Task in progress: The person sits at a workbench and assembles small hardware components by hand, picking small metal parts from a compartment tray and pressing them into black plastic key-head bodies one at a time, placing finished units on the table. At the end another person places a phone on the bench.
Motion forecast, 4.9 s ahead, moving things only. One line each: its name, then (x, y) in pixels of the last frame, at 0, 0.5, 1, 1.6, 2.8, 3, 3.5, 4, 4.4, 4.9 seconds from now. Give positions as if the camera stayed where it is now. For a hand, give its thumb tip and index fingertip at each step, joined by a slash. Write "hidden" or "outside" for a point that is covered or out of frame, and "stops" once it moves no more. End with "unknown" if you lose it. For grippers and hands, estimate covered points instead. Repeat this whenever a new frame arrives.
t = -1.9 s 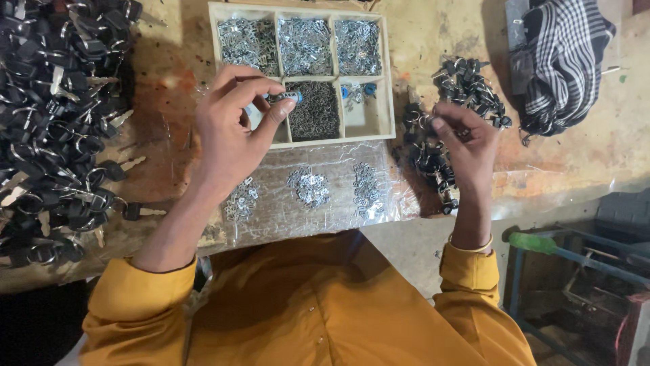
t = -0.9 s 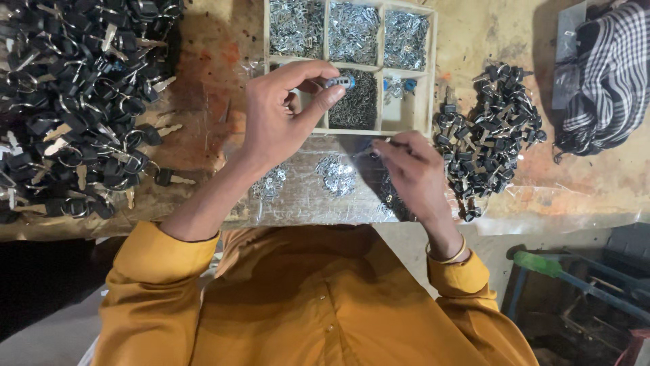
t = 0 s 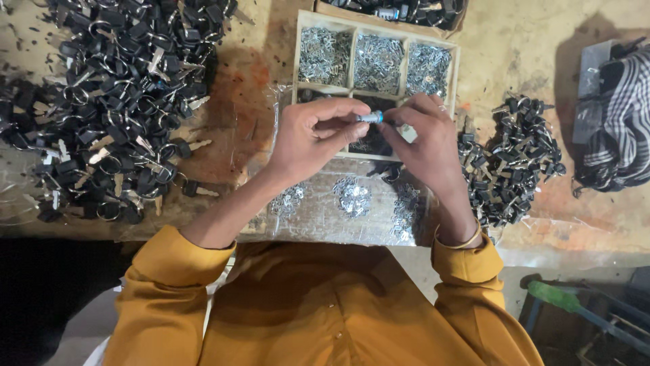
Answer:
right hand: (385, 129)/(388, 120) (389, 117)/(386, 109) (375, 123)/(372, 112) (380, 122)/(382, 105) (381, 118)/(385, 111) (383, 114)/(387, 109) (373, 123)/(369, 113) (381, 122)/(385, 114) (384, 114)/(391, 114) (374, 122)/(375, 117)

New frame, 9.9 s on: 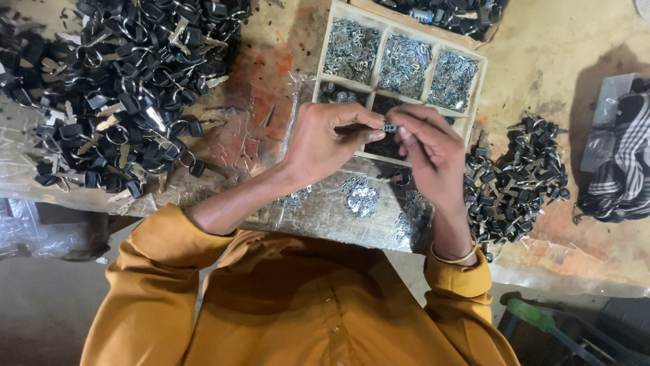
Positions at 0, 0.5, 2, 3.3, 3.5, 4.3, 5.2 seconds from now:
lock cylinder with blue cap: (389, 128) (391, 126) (360, 198) (340, 253) (339, 253) (338, 252) (322, 249)
left hand: (372, 132)/(380, 121) (375, 132)/(379, 123) (343, 204)/(346, 191) (333, 262)/(332, 250) (331, 263)/(331, 250) (330, 261)/(330, 249) (315, 260)/(313, 248)
right hand: (401, 128)/(396, 114) (404, 124)/(409, 118) (381, 242)/(400, 220) (361, 261)/(365, 259) (352, 258)/(360, 253) (363, 271)/(364, 266) (335, 260)/(344, 239)

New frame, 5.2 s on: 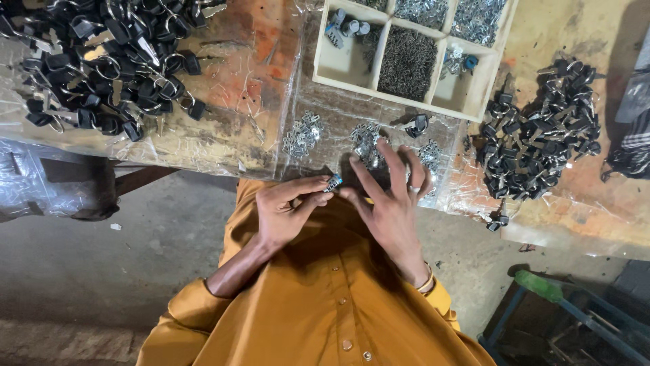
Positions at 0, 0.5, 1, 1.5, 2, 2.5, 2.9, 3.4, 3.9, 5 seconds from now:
lock cylinder with blue cap: (333, 184) (349, 186) (353, 186) (356, 198) (348, 197) (350, 195) (351, 194) (354, 190) (355, 190) (343, 187)
left hand: (325, 195)/(324, 182) (341, 197)/(342, 182) (341, 198)/(344, 184) (344, 207)/(344, 195) (339, 205)/(339, 194) (340, 202)/(341, 191) (341, 203)/(341, 191) (342, 197)/(344, 186) (344, 201)/(345, 187) (333, 197)/(334, 183)
right hand: (347, 195)/(357, 169) (376, 191)/(382, 189) (360, 194)/(373, 178) (410, 209)/(421, 205) (464, 209)/(532, 198) (405, 213)/(422, 199) (390, 213)/(406, 202) (392, 205)/(392, 199) (361, 199)/(371, 195) (362, 202)/(370, 194)

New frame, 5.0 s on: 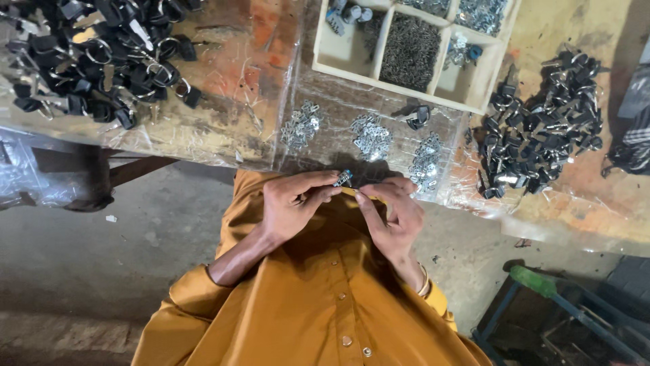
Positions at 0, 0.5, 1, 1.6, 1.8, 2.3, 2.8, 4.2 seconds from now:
lock cylinder with blue cap: (342, 179) (342, 176) (258, 161) (316, 170) (321, 168) (331, 179) (342, 185) (341, 186)
black-headed key with ring: (417, 117) (417, 117) (417, 117) (417, 117) (417, 117) (417, 117) (430, 118) (363, 186)
left hand: (333, 189)/(333, 175) (329, 188)/(332, 177) (254, 174)/(243, 166) (307, 184)/(304, 168) (313, 181)/(309, 166) (318, 195)/(317, 186) (338, 190)/(340, 178) (342, 189)/(306, 183)
right hand: (362, 195)/(371, 186) (345, 190)/(351, 179) (292, 180)/(278, 151) (342, 173)/(344, 167) (334, 179)/(336, 167) (328, 193)/(339, 169) (411, 116)/(426, 105) (361, 202)/(361, 191)

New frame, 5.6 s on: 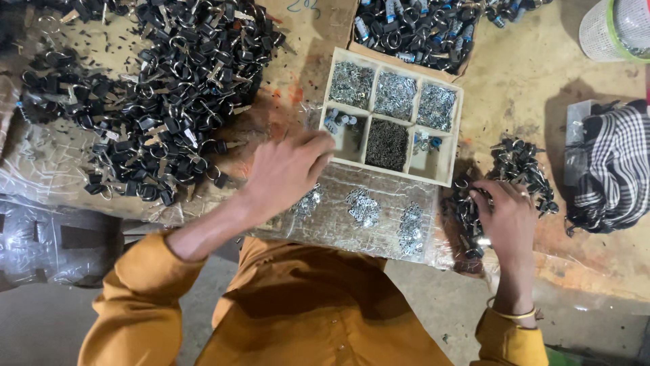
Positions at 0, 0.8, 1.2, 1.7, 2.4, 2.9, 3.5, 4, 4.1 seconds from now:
lock cylinder with blue cap: hidden (366, 131) (376, 137) (384, 136) (387, 127) (386, 132) (381, 137) (384, 132) (385, 131)
black-headed key with ring: (477, 193) (428, 197) (411, 184) (403, 177) stops
left hand: (324, 157)/(327, 151) (362, 140)/(368, 132) (389, 146)/(386, 136) (380, 143)/(386, 126) (381, 137)/(384, 121) (382, 141)/(382, 126) (379, 145)/(379, 131) (380, 141)/(382, 123) (380, 140)/(383, 123)
right hand: (472, 192)/(479, 184) (427, 209)/(435, 198) (413, 186)/(418, 179) (394, 147)/(400, 143) (403, 130)/(410, 122) (397, 134)/(393, 126) (387, 141)/(386, 129) (388, 145)/(396, 134) (395, 142)/(400, 135)

